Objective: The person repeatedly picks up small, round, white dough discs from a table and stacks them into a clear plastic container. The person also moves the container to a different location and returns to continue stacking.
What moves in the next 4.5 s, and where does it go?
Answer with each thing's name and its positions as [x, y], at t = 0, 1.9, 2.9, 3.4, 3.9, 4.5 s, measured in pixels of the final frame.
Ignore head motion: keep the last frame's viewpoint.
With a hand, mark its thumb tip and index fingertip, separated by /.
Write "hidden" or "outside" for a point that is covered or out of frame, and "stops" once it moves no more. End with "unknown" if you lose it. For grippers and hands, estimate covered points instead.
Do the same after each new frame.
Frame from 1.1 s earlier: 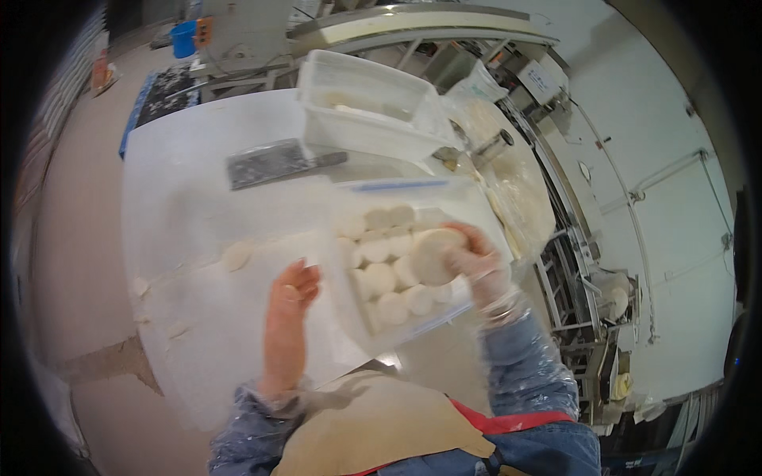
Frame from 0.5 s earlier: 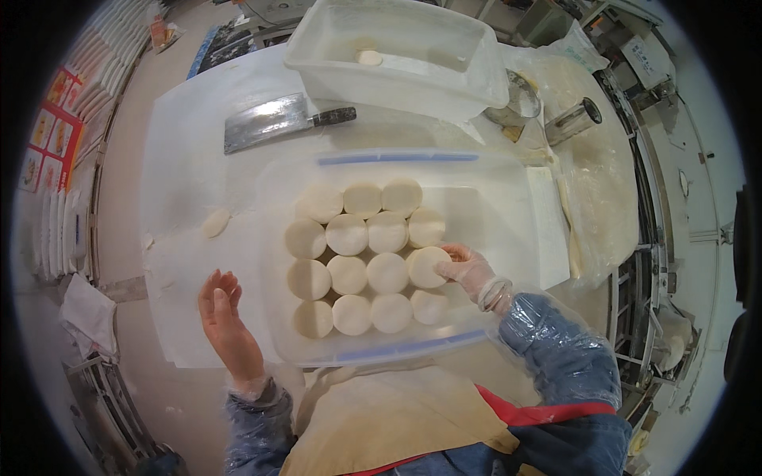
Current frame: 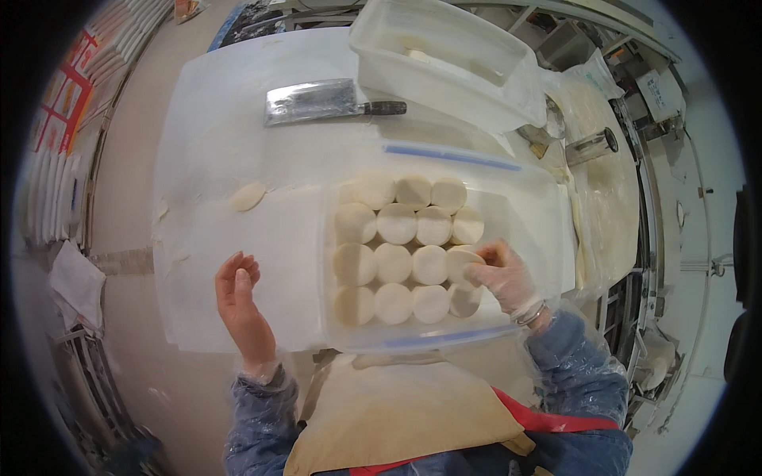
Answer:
stack of round white dough discs: [464, 265] [650, 235] hidden hidden hidden hidden
clear plastic container with blue handles: [438, 250] [659, 228] [656, 230] [656, 230] hidden hidden
long white board: [286, 271] [286, 271] [286, 271] [369, 243] [345, 185] [235, 301]
left hand: [241, 272]/[243, 252] [629, 220]/[624, 214] [396, 338]/[398, 337] [346, 315]/[364, 326] [218, 235]/[250, 236] [244, 426]/[264, 419]
right hand: [463, 266]/[466, 254] [664, 234]/[663, 229] [593, 286]/[583, 283] [536, 276]/[525, 290] [529, 223]/[510, 223] [527, 210]/[507, 212]

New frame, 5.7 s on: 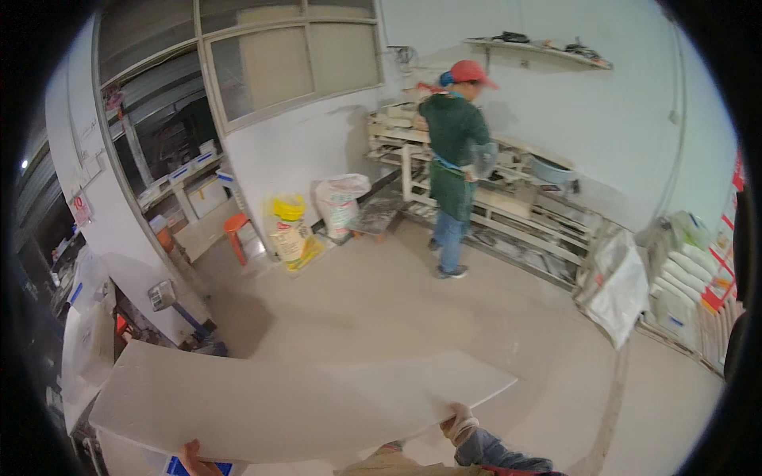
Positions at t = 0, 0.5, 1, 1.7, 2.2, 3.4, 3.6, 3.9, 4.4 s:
long white board: [298, 405] [288, 275] [303, 197] [320, 149] [333, 153] [355, 147] [355, 147] hidden hidden
left hand: [194, 441]/[197, 431] [246, 252]/[238, 251] [281, 170]/[272, 176] [313, 139]/[307, 138] [346, 151]/[339, 151] [342, 258]/[340, 265] [303, 248]/[302, 255] [259, 208]/[250, 209] [208, 209]/[207, 211]
right hand: [452, 401]/[446, 404] [413, 290]/[408, 292] [388, 217]/[384, 220] [371, 177]/[367, 180] [355, 179]/[352, 185] [346, 189]/[349, 193] [298, 203]/[300, 210] [251, 205]/[250, 218] [189, 209]/[186, 222]

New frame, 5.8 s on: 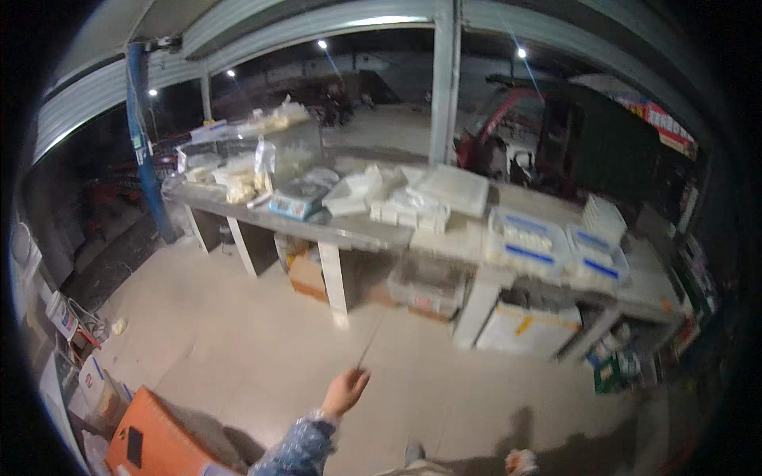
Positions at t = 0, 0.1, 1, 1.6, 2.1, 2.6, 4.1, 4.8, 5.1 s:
empty white plastic tray: [354, 194] [354, 194] [354, 195] [373, 163] [307, 137] [256, 130] [253, 133] hidden hidden
large white crate with loose lid: [417, 202] [417, 202] [416, 193] [423, 185] [403, 177] stops
digital weighing scale: [304, 196] [304, 196] [304, 196] [304, 196] [304, 196] [304, 196] [302, 209] [289, 199] [289, 199]
left hand: [367, 376]/[364, 372] [355, 363]/[354, 367] [351, 216]/[348, 226] [352, 189]/[350, 186] [281, 162]/[282, 163] [273, 126]/[271, 127] [268, 208]/[277, 219] [296, 187]/[300, 187] [316, 247]/[321, 250]
right hand: [514, 450]/[507, 457] [487, 400]/[480, 406] [420, 223]/[416, 228] [435, 211]/[429, 215] [339, 194]/[340, 203] [326, 203]/[324, 210] [336, 228]/[336, 233] [310, 357]/[311, 363] [275, 360]/[272, 363]

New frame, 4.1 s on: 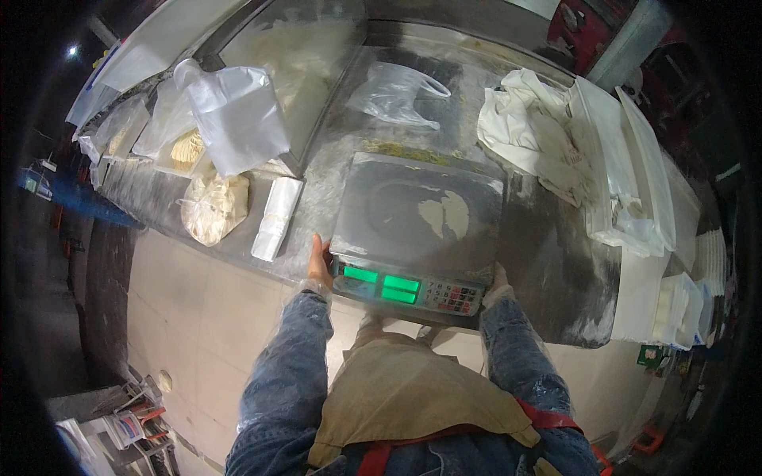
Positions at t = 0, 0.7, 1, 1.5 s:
digital weighing scale: [417, 232] [402, 262] [402, 262] hidden
left hand: [312, 233]/[338, 237] [414, 217]/[420, 205] [498, 368]/[503, 364] outside
right hand: [495, 261]/[486, 257] [471, 439]/[471, 441] [427, 445]/[421, 444] outside

